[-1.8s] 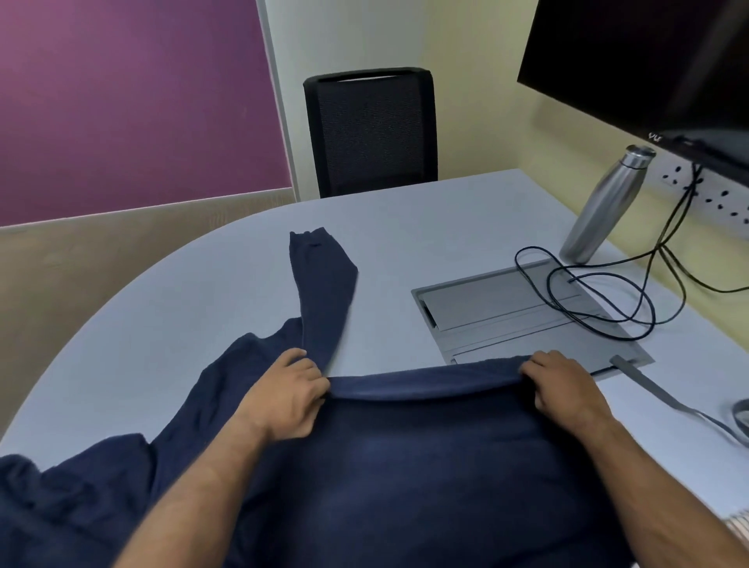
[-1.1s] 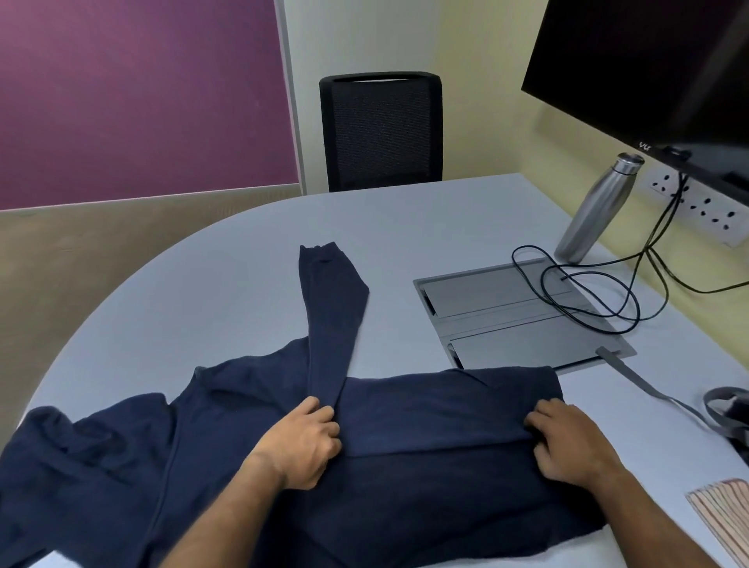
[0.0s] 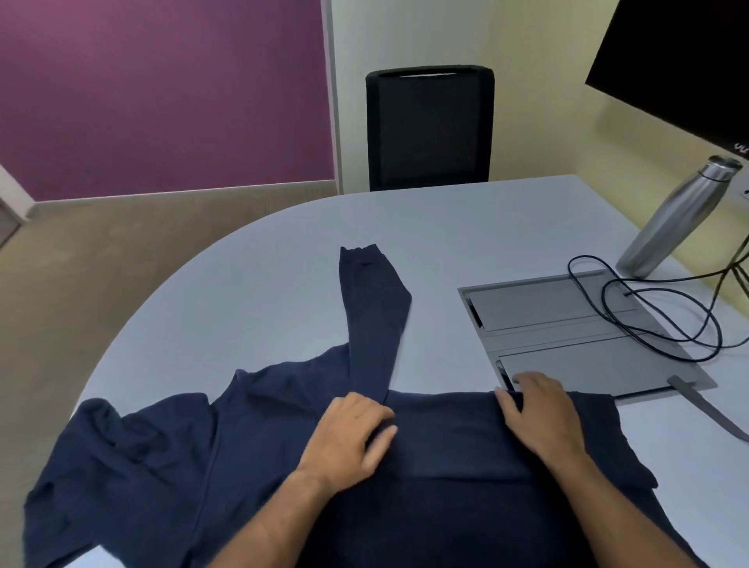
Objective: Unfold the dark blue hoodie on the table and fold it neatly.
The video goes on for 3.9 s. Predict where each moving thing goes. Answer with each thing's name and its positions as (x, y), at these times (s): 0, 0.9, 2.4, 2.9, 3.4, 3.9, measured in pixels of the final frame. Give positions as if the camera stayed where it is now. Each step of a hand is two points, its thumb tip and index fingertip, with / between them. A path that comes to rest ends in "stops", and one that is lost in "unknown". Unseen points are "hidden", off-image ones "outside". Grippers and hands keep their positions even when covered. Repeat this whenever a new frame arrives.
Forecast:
dark blue hoodie: (351, 480) (329, 478) (331, 467) (328, 445) (341, 448) (341, 451)
left hand: (388, 422)/(384, 413) (255, 398)/(253, 404) (267, 372)/(264, 374) (323, 362)/(312, 366) (298, 377)/(296, 364) (326, 372)/(309, 372)
right hand: (494, 386)/(507, 382) (355, 445)/(371, 448) (380, 385)/(401, 381) (354, 362)/(351, 355) (444, 365)/(434, 363) (403, 343)/(397, 338)

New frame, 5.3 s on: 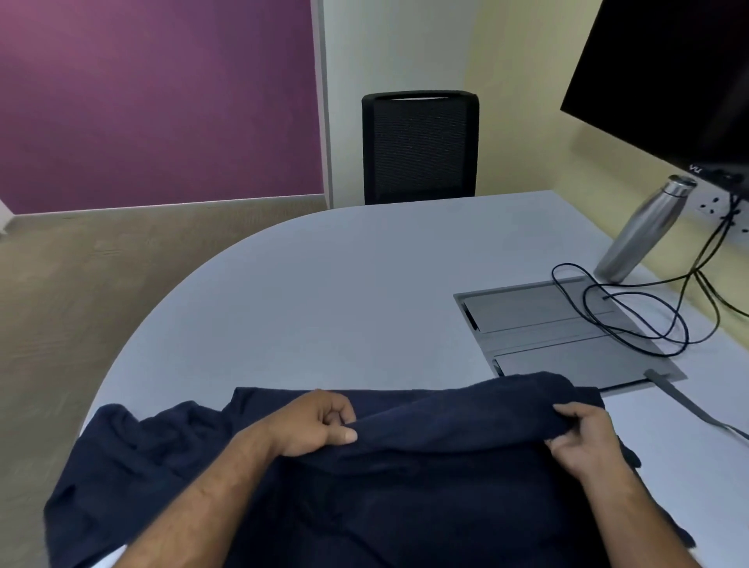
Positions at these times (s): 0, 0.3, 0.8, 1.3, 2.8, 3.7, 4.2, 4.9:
dark blue hoodie: (369, 480) (360, 491) (366, 498) (372, 487) (377, 491) (372, 493) (377, 491) (397, 494)
left hand: (355, 437)/(349, 437) (327, 521)/(340, 510) (291, 566)/(305, 552) (350, 415)/(343, 412) (304, 459)/(326, 411) (365, 426)/(369, 405) (403, 511)/(374, 425) (350, 470)/(322, 419)
right hand: (547, 406)/(545, 387) (570, 411)/(554, 398) (583, 437)/(552, 406) (607, 452)/(598, 449) (418, 494)/(401, 492) (430, 486)/(417, 455) (525, 467)/(546, 426) (507, 439)/(526, 410)

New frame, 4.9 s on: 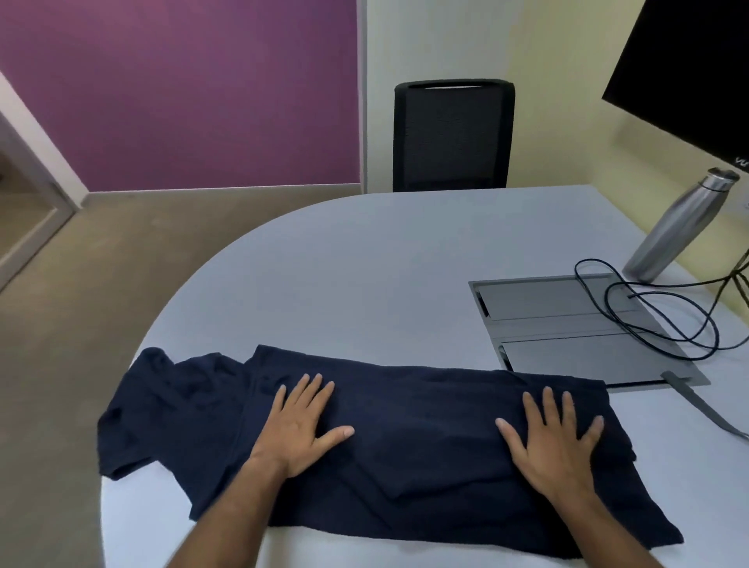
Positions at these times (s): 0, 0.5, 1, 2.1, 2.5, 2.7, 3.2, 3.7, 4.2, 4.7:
dark blue hoodie: (386, 451) (363, 442) (303, 418) (248, 420) (350, 446) (400, 455) (417, 451) (421, 452) stops
left hand: (344, 422)/(326, 379) (121, 393)/(109, 390) (116, 414)/(106, 415) (94, 346)/(87, 350) (306, 372)/(302, 380) (381, 424)/(382, 437) (329, 421)/(313, 357) (339, 455)/(328, 380) (350, 486)/(334, 417) (452, 450)/(426, 373)
right hand: (497, 415)/(522, 392) (261, 371)/(273, 354) (159, 355)/(162, 350) (201, 340)/(192, 337) (369, 406)/(371, 403) (404, 455)/(412, 457) (370, 422)/(383, 419) (401, 412)/(406, 389) (353, 448)/(379, 400) (481, 422)/(503, 389)

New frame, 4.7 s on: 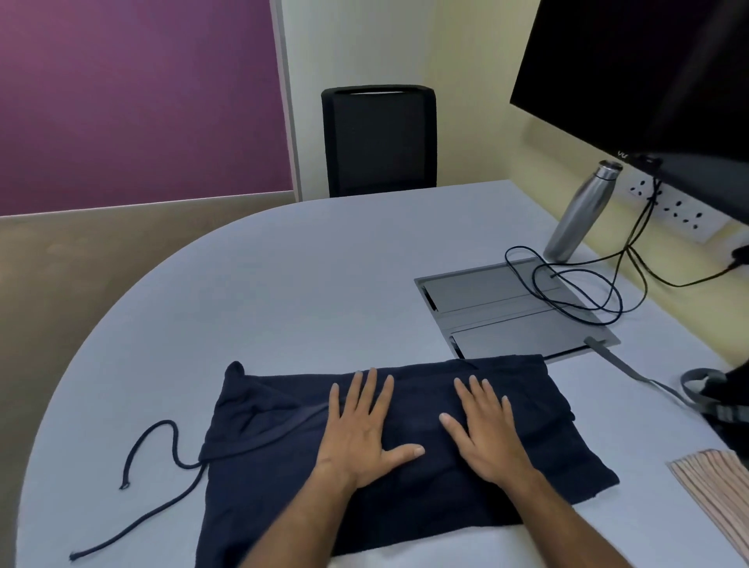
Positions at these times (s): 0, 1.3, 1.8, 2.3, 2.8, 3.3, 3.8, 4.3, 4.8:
dark blue hoodie: (398, 454) (399, 448) (395, 446) (350, 462) (307, 462) (275, 469) (275, 467) (273, 473) (270, 475)
left hand: (422, 445)/(387, 374) (500, 436)/(472, 400) (506, 346)/(502, 383) (408, 390)/(406, 397) (267, 391)/(275, 388) (190, 442)/(198, 444) (187, 443)/(198, 435) (192, 453)/(214, 427) (229, 452)/(213, 420)
right hand: (445, 413)/(460, 378) (535, 407)/(552, 402) (501, 387)/(500, 360) (445, 398)/(444, 380) (381, 420)/(397, 375) (326, 456)/(338, 407) (346, 415)/(367, 395) (336, 448)/(327, 444) (308, 458)/(313, 453)

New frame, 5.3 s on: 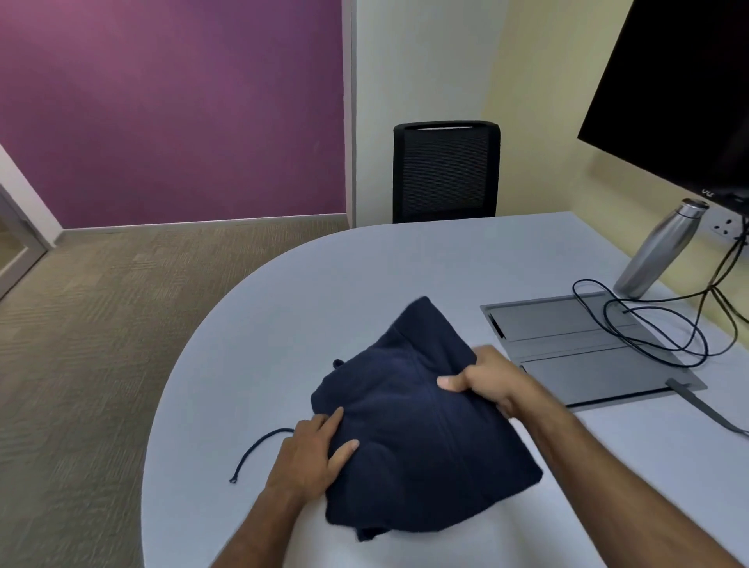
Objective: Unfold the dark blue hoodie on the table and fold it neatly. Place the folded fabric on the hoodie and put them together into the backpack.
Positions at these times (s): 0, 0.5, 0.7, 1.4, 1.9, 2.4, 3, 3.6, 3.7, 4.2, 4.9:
dark blue hoodie: (419, 427) (468, 313) (436, 408) (429, 429) (421, 412) stops
folded striped cloth: outside outside outside outside outside outside outside outside outside outside (672, 519)
left hand: (358, 439)/(343, 402) (372, 370)/(367, 335) (341, 383)/(349, 359) (437, 464)/(415, 423) (437, 462)/(413, 424) (473, 459)/(447, 395) (714, 553)/(662, 464) outside outside outside (641, 438)/(647, 428)
right hand: (440, 383)/(439, 370) (467, 331)/(464, 316) (457, 464)/(441, 432) (438, 441)/(449, 401) (440, 443)/(454, 402) (497, 470)/(522, 423) outside outside outside outside (693, 531)/(668, 480)

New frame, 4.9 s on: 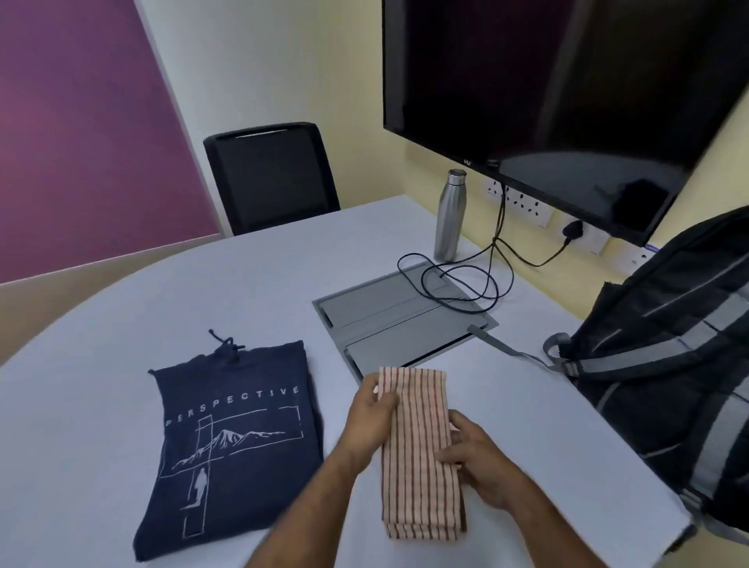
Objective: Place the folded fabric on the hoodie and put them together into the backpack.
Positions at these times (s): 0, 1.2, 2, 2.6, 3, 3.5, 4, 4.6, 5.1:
folded striped cloth: (419, 453) (222, 426) (229, 406) stops
black and blue backpack with grey straps: (679, 369) (679, 369) (679, 369) (679, 369) (737, 365) (724, 363) (707, 382) (624, 386) (592, 392)
left hand: (392, 391)/(397, 380) (216, 428)/(196, 398) (341, 415)/(338, 357) (681, 336)/(652, 276) outside outside outside/(740, 249) (621, 350)/(587, 307) (518, 409)/(510, 376)
right hand: (442, 457)/(425, 419) (215, 437)/(239, 395) (441, 429)/(480, 383) outside outside outside outside outside (678, 473)/(705, 470)

